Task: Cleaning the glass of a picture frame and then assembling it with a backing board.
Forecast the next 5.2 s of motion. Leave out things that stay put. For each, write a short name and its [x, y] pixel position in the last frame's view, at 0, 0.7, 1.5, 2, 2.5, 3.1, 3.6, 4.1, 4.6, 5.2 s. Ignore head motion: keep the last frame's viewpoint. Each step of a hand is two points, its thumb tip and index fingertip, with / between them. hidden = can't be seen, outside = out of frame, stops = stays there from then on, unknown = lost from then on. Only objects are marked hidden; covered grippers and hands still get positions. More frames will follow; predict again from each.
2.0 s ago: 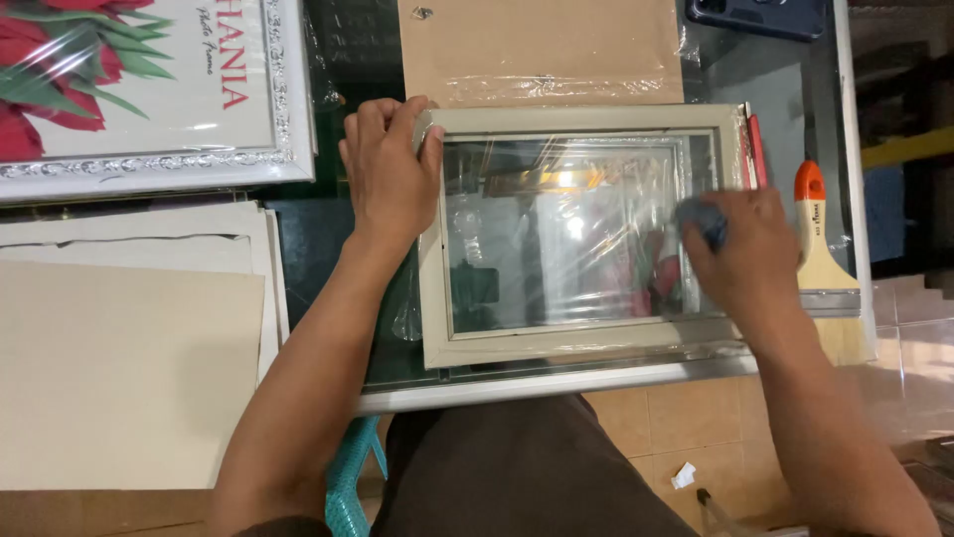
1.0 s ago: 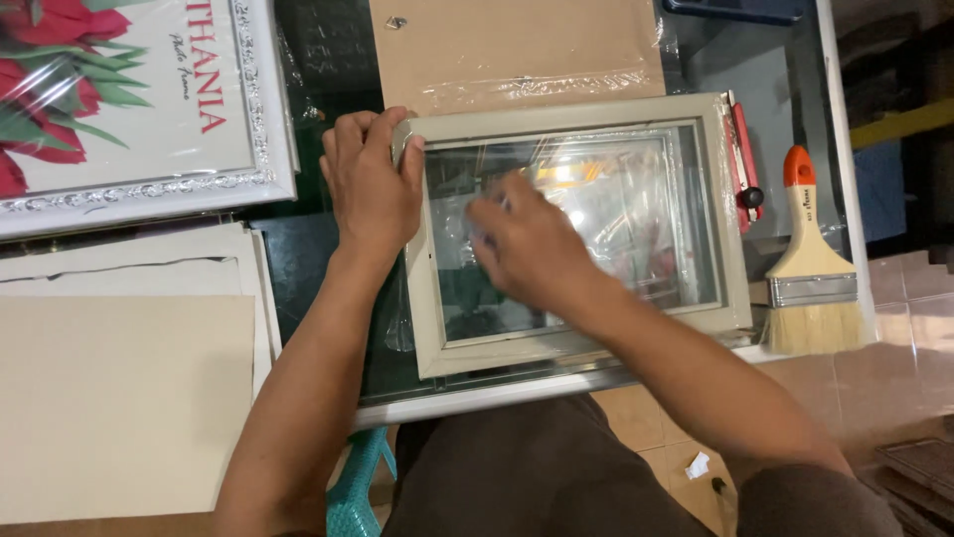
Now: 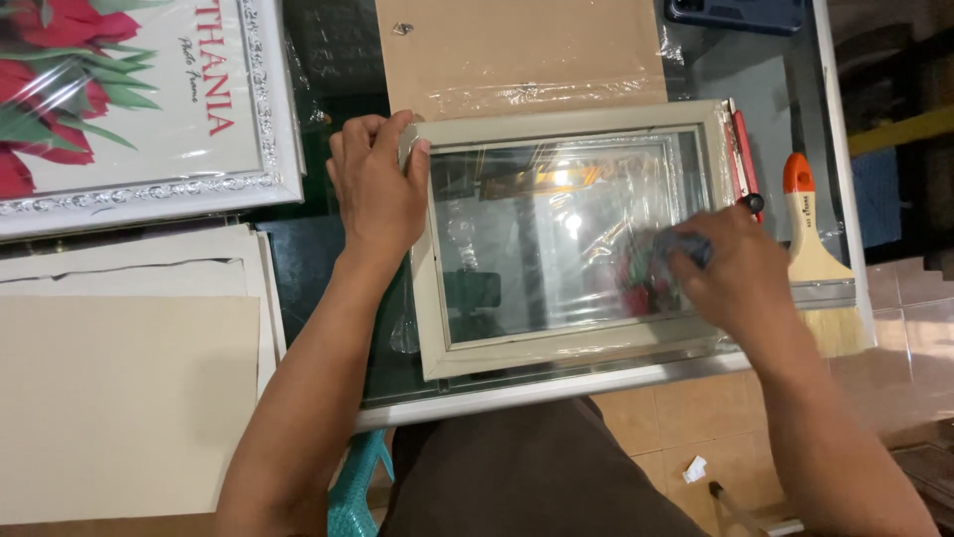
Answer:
small blue-grey cloth: [681, 248] [652, 212] [655, 260] [693, 245] [462, 189] [441, 195] [695, 167] [694, 277] [577, 280] [462, 272]
left hand: [418, 148]/[408, 117] [423, 145]/[410, 122] [424, 147]/[412, 123] [422, 154]/[413, 124] [418, 157]/[408, 128] [417, 154]/[410, 129] [437, 152]/[410, 127] [426, 150]/[406, 127] stops
right hand: [681, 256]/[681, 235] [645, 216]/[652, 197] [647, 265]/[648, 242] [682, 248]/[686, 230] [467, 195]/[457, 175] [448, 200]/[433, 187] [691, 175]/[689, 154] [689, 293]/[681, 273] [574, 307]/[559, 296] [468, 291]/[459, 285]

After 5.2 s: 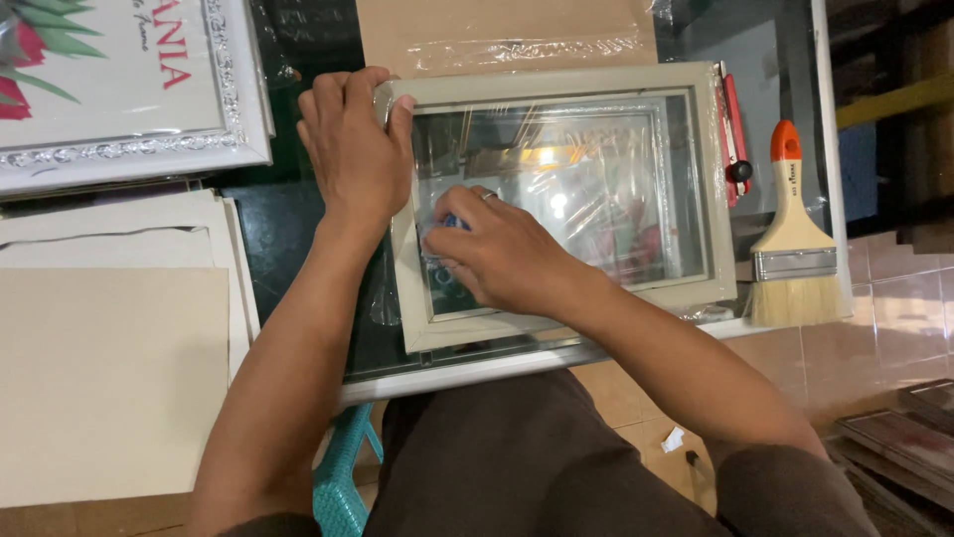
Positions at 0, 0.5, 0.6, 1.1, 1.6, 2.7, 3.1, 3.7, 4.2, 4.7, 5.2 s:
small blue-grey cloth: [446, 239] [579, 186] [474, 198] [676, 163] [560, 144] [635, 179] [616, 169] [577, 215] [552, 294] [506, 206] [428, 128]
right hand: [452, 259]/[442, 253] [578, 209]/[568, 191] [484, 219]/[462, 204] [671, 175]/[667, 150] [560, 154]/[556, 130] [631, 183]/[635, 171] [610, 179]/[615, 159] [572, 222]/[576, 201] [551, 305]/[553, 281] [506, 210]/[506, 180] [439, 132]/[436, 106]

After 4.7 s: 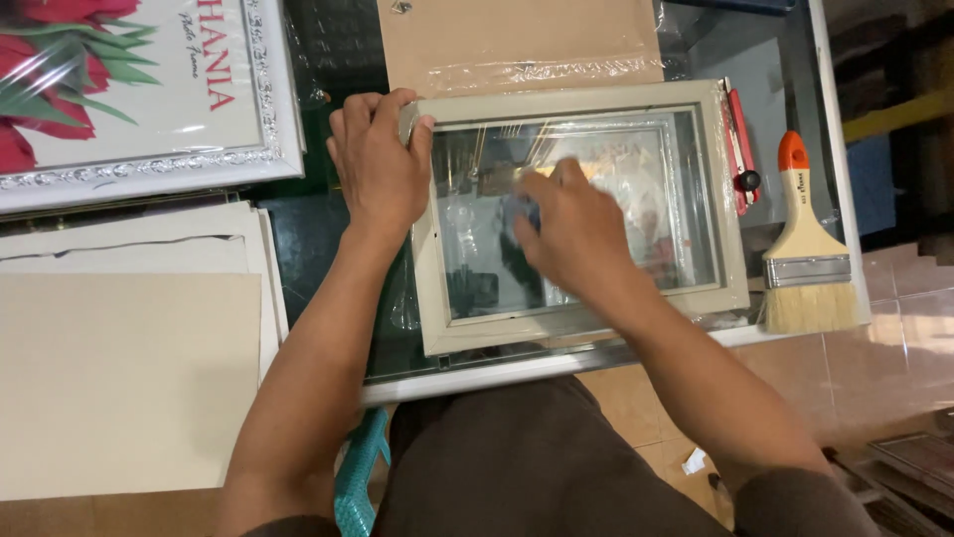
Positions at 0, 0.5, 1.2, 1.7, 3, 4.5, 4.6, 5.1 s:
small blue-grey cloth: [522, 213] [449, 142] [681, 148] [541, 170] [458, 245] [548, 266] [476, 287] [446, 156]
right hand: [522, 217]/[522, 189] [459, 146]/[458, 122] [677, 154]/[683, 135] [548, 191]/[543, 157] [470, 268]/[450, 264] [556, 294]/[534, 280] [482, 308]/[472, 299] [460, 164]/[454, 141]

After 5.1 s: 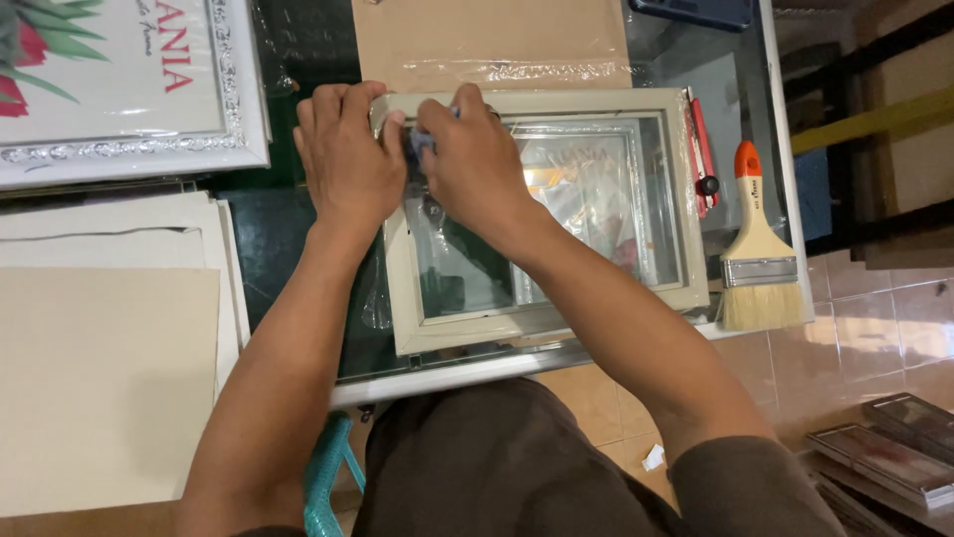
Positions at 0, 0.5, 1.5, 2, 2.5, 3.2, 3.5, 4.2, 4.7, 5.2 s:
small blue-grey cloth: [420, 142] [647, 137] [631, 263] [579, 143] [549, 148] [505, 134] [522, 284] [488, 289] [431, 223] [412, 130]
right hand: [435, 150]/[429, 126] [645, 146]/[652, 127] [629, 270]/[633, 244] [582, 150]/[587, 131] [548, 153]/[554, 137] [511, 134]/[512, 123] [524, 290]/[523, 270] [491, 298]/[489, 276] [444, 231]/[442, 206] [418, 142]/[423, 121]

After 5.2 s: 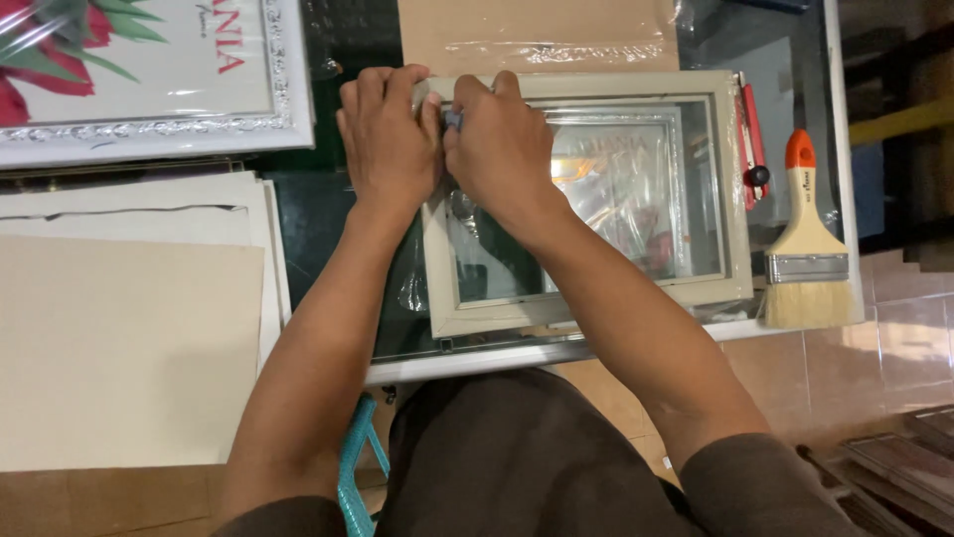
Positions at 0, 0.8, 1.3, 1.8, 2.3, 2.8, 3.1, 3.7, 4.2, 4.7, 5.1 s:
small blue-grey cloth: [452, 118] [457, 166] [565, 160] [707, 185] [560, 218] [522, 254] [590, 257] [475, 279] [451, 115] [703, 108] [714, 262]
right hand: [457, 130]/[463, 108] [462, 181]/[466, 157] [567, 167]/[571, 158] [707, 191]/[716, 178] [561, 224]/[561, 209] [525, 266]/[519, 237] [585, 266]/[583, 243] [479, 294]/[477, 268] [452, 122]/[461, 103] [699, 111]/[712, 97] [712, 268]/[721, 246]

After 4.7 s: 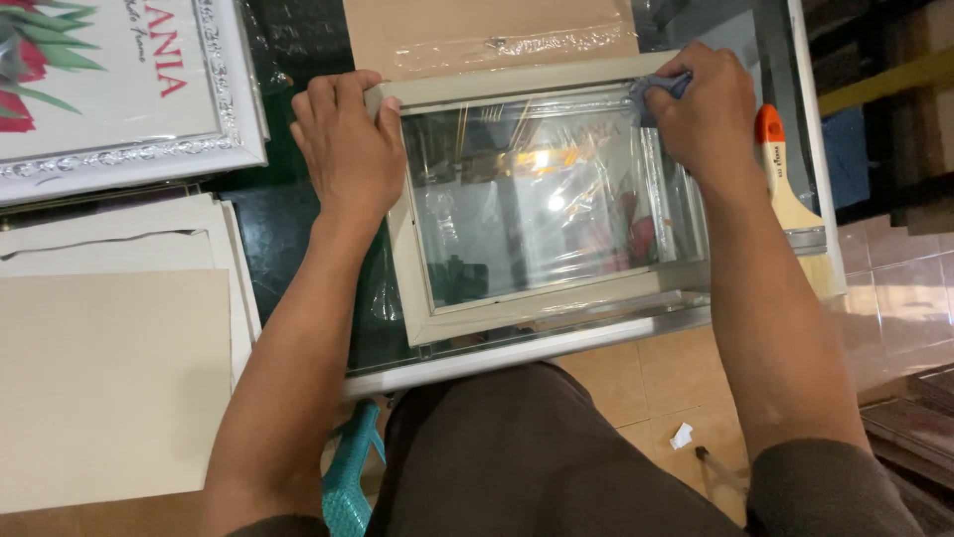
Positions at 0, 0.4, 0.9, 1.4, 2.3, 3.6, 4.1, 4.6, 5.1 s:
small blue-grey cloth: [659, 92] [681, 245] [616, 93] [594, 242] [531, 110] [409, 130] [672, 106] [418, 191] [651, 177]
right hand: [655, 95]/[666, 80] [680, 251]/[686, 229] [618, 97]/[625, 78] [594, 247]/[602, 225] [531, 114]/[537, 101] [418, 140]/[420, 117] [665, 116]/[674, 99] [425, 208]/[424, 179] [664, 196]/[640, 174]

